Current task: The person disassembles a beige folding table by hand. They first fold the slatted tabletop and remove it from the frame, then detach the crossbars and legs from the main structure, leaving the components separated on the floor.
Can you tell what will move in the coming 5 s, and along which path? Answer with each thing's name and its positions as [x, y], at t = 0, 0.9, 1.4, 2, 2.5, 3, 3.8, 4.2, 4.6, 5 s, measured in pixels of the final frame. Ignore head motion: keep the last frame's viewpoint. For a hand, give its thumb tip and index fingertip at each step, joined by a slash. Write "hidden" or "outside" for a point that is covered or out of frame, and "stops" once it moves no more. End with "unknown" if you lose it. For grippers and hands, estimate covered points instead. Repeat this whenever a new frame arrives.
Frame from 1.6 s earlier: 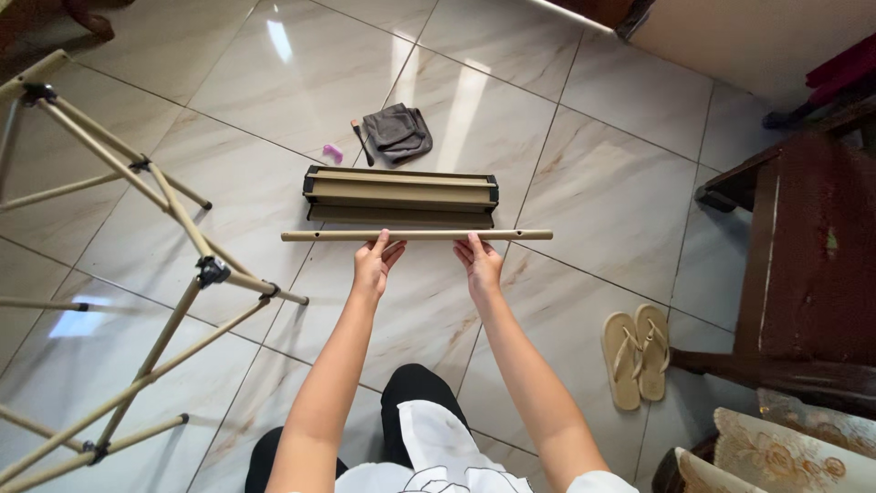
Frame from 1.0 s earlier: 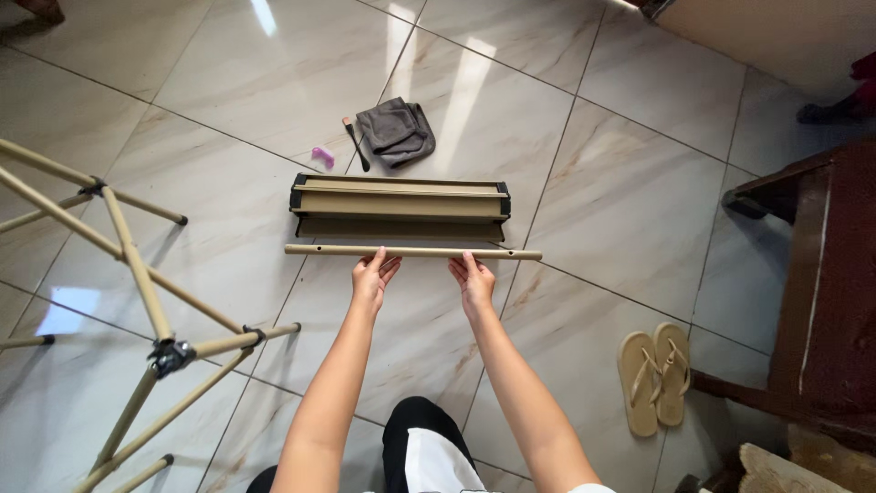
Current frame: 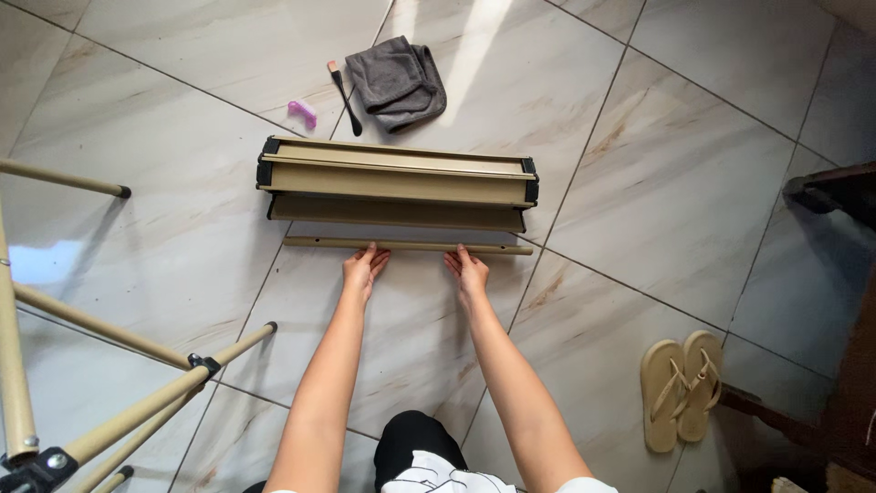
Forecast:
beige metal crossbar: [409, 245] [426, 238] stops
left hand: [373, 240]/[379, 244] [361, 256]/[365, 264] [334, 296]/[343, 300] [190, 482]/[211, 467] outside outside outside outside outside outside
right hand: [461, 243]/[454, 248] [449, 261]/[443, 267] [408, 271]/[404, 271] [242, 430]/[238, 422] outside outside outside outside outside outside

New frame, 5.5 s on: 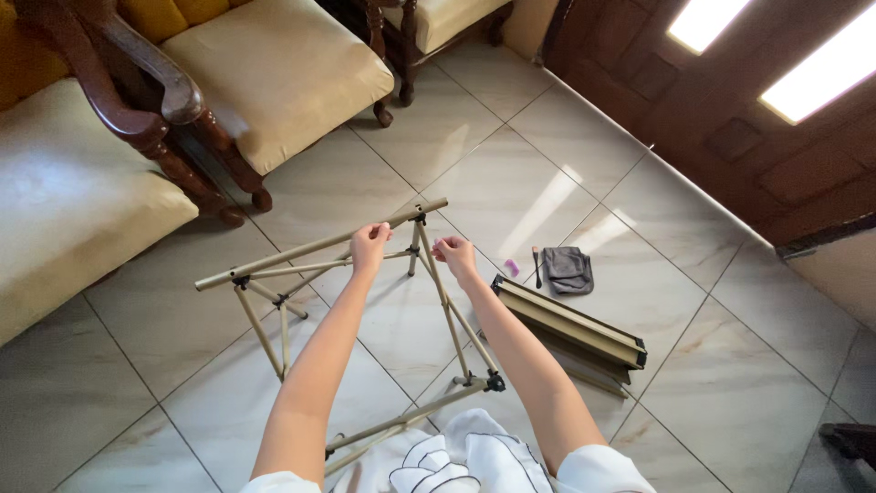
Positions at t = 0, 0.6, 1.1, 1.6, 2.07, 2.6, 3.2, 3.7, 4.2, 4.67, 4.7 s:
beige metal crossbar: [324, 244] [315, 246] stops
left hand: [386, 224]/[388, 230] [405, 226]/[390, 215] [403, 233]/[378, 229] [414, 235]/[386, 226] [409, 231]/[388, 228] [405, 229]/[387, 227] [415, 231]/[389, 222] [415, 235]/[388, 228] [416, 232]/[390, 228] [416, 232]/[405, 241] [416, 233]/[408, 246]
right hand: [436, 236]/[434, 241] [414, 231]/[411, 238] [411, 229]/[406, 247] [411, 230]/[407, 247] [412, 237]/[404, 251] [411, 239]/[410, 256] [424, 220]/[422, 224] [414, 201]/[410, 204] [420, 201]/[416, 205] [413, 205]/[418, 208] [412, 205]/[417, 210]

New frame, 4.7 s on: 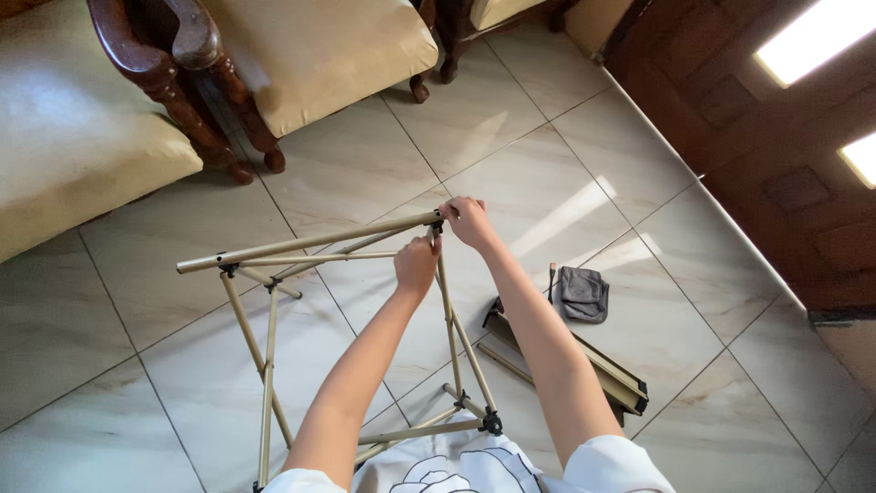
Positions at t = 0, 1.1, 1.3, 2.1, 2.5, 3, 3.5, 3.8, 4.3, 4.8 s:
beige metal crossbar: [327, 238] [326, 233] [327, 238] [331, 236] [331, 232] [341, 226] [342, 227] [338, 233] [344, 228] [351, 220]
left hand: [440, 239]/[428, 251] [436, 234]/[428, 241] [433, 236]/[422, 241] [343, 241]/[335, 233] [235, 251]/[183, 256] [248, 267]/[245, 274] [259, 267]/[252, 277] [265, 258]/[271, 261] stops
right hand: [441, 209]/[445, 215] [430, 224]/[447, 206] [439, 224]/[442, 209] [459, 201]/[455, 192] [461, 194]/[455, 197] [464, 187]/[462, 190] [460, 192]/[465, 192] [422, 209]/[425, 204] [328, 242]/[329, 228] [316, 237]/[316, 227]

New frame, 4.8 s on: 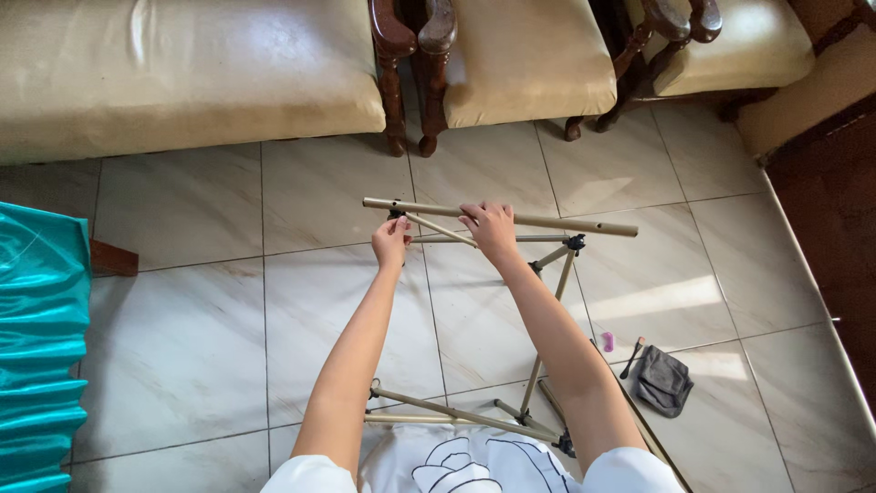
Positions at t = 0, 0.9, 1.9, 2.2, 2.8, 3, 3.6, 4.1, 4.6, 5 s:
beige metal crossbar: [497, 216] [501, 213] [505, 205] [506, 203] [507, 203] [506, 202] [509, 203] [502, 213] stops
left hand: [403, 217]/[406, 221] [403, 215]/[407, 220] [403, 217]/[406, 220] [402, 217]/[405, 220] [400, 217]/[404, 219] [400, 217]/[404, 220] [393, 222]/[378, 217] [394, 224]/[387, 225] stops

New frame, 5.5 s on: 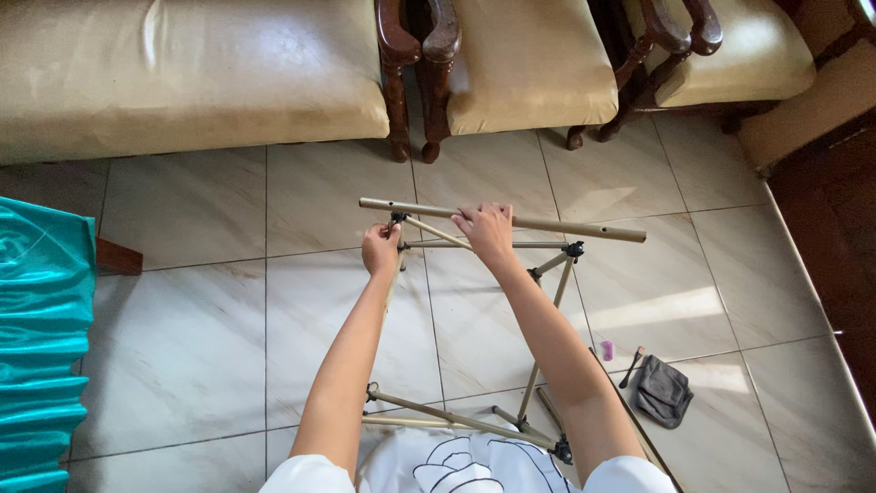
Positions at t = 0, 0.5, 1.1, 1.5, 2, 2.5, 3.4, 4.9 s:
beige metal crossbar: [500, 219] [497, 226] [506, 238] [520, 242] [564, 270] [663, 349] [737, 466] outside
left hand: [397, 226]/[390, 231] [430, 226]/[423, 229] [468, 237]/[467, 225] [475, 237]/[478, 229] [521, 260]/[524, 253] [618, 330]/[626, 319] [689, 430]/[701, 421] outside
right hand: [452, 217]/[461, 211] [459, 223]/[465, 215] [480, 240]/[483, 225] [570, 265]/[577, 263] [591, 293]/[612, 281] [694, 375]/[707, 371] outside outside

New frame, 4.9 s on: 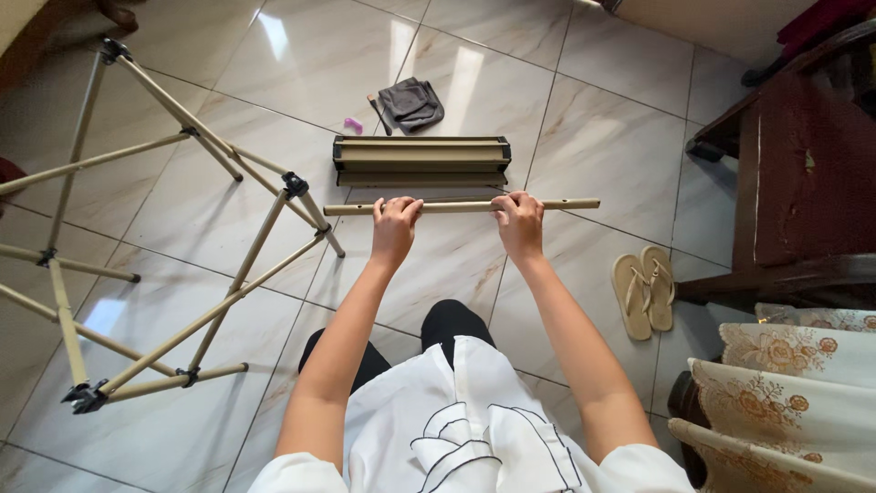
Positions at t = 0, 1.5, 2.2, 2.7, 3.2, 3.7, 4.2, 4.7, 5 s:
beige metal crossbar: [461, 207] [416, 185] stops
left hand: [418, 214]/[420, 204] [389, 195]/[389, 189] [390, 195]/[390, 190] [390, 198]/[391, 195] [390, 198]/[391, 193] [387, 194]/[387, 188] [388, 183]/[388, 178] [378, 205]/[375, 200] [364, 216]/[360, 211]
right hand: [493, 212]/[495, 204] [445, 193]/[443, 187] [442, 191]/[442, 187] [446, 194]/[443, 190] [450, 198]/[442, 191] [440, 190]/[437, 183] [421, 175]/[417, 166] [388, 168]/[384, 159] [368, 187]/[361, 177]

